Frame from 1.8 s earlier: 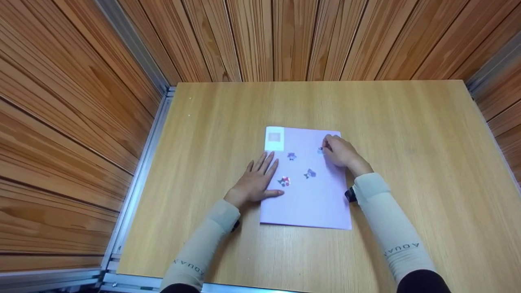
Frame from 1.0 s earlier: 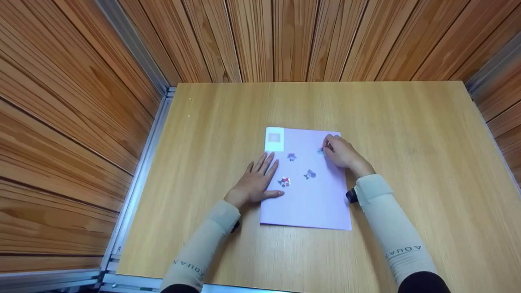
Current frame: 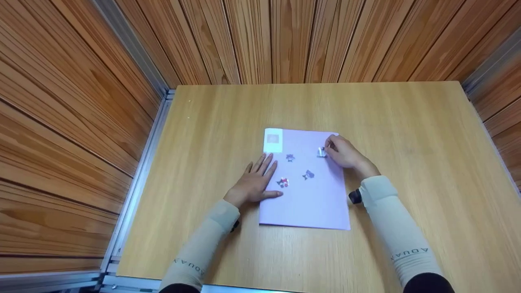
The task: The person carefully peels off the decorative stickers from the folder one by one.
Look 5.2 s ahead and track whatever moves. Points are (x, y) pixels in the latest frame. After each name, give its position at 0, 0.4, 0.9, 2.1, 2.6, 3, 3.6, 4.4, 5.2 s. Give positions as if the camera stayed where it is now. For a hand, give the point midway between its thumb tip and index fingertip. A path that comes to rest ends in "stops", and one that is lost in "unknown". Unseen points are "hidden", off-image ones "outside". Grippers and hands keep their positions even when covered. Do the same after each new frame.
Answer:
small pale blue character sticker: (322, 152) (328, 151) (342, 148) (369, 148) stops
right hand: (330, 148) (337, 148) (350, 146) (378, 146) stops

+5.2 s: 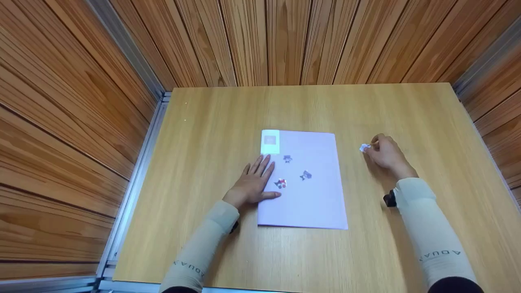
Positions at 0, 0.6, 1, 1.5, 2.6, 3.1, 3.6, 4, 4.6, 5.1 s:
right hand: (372, 145) (365, 142) (351, 143) (337, 149) (321, 163) (315, 169) (310, 172) stops

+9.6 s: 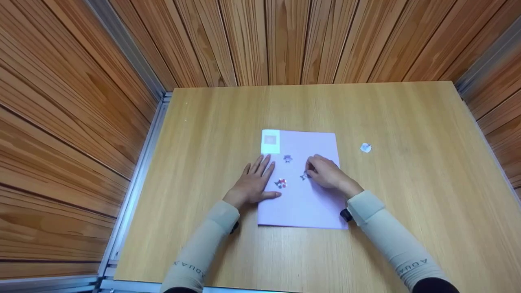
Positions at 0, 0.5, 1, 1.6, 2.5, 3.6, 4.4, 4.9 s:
small purple character sticker: (305, 175) (305, 175) (305, 175) (305, 175) (305, 175) (311, 176) (337, 164) (358, 161)
right hand: (310, 172) (311, 172) (311, 173) (312, 173) (312, 173) (316, 172) (344, 162) (365, 158)

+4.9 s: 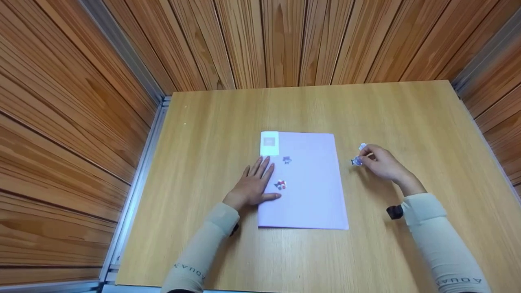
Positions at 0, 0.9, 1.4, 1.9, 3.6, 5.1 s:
small purple character sticker: (357, 161) (372, 162) (370, 162) (371, 162) hidden (371, 162)
right hand: (364, 158) (378, 159) (376, 161) (376, 158) (349, 147) (317, 151)

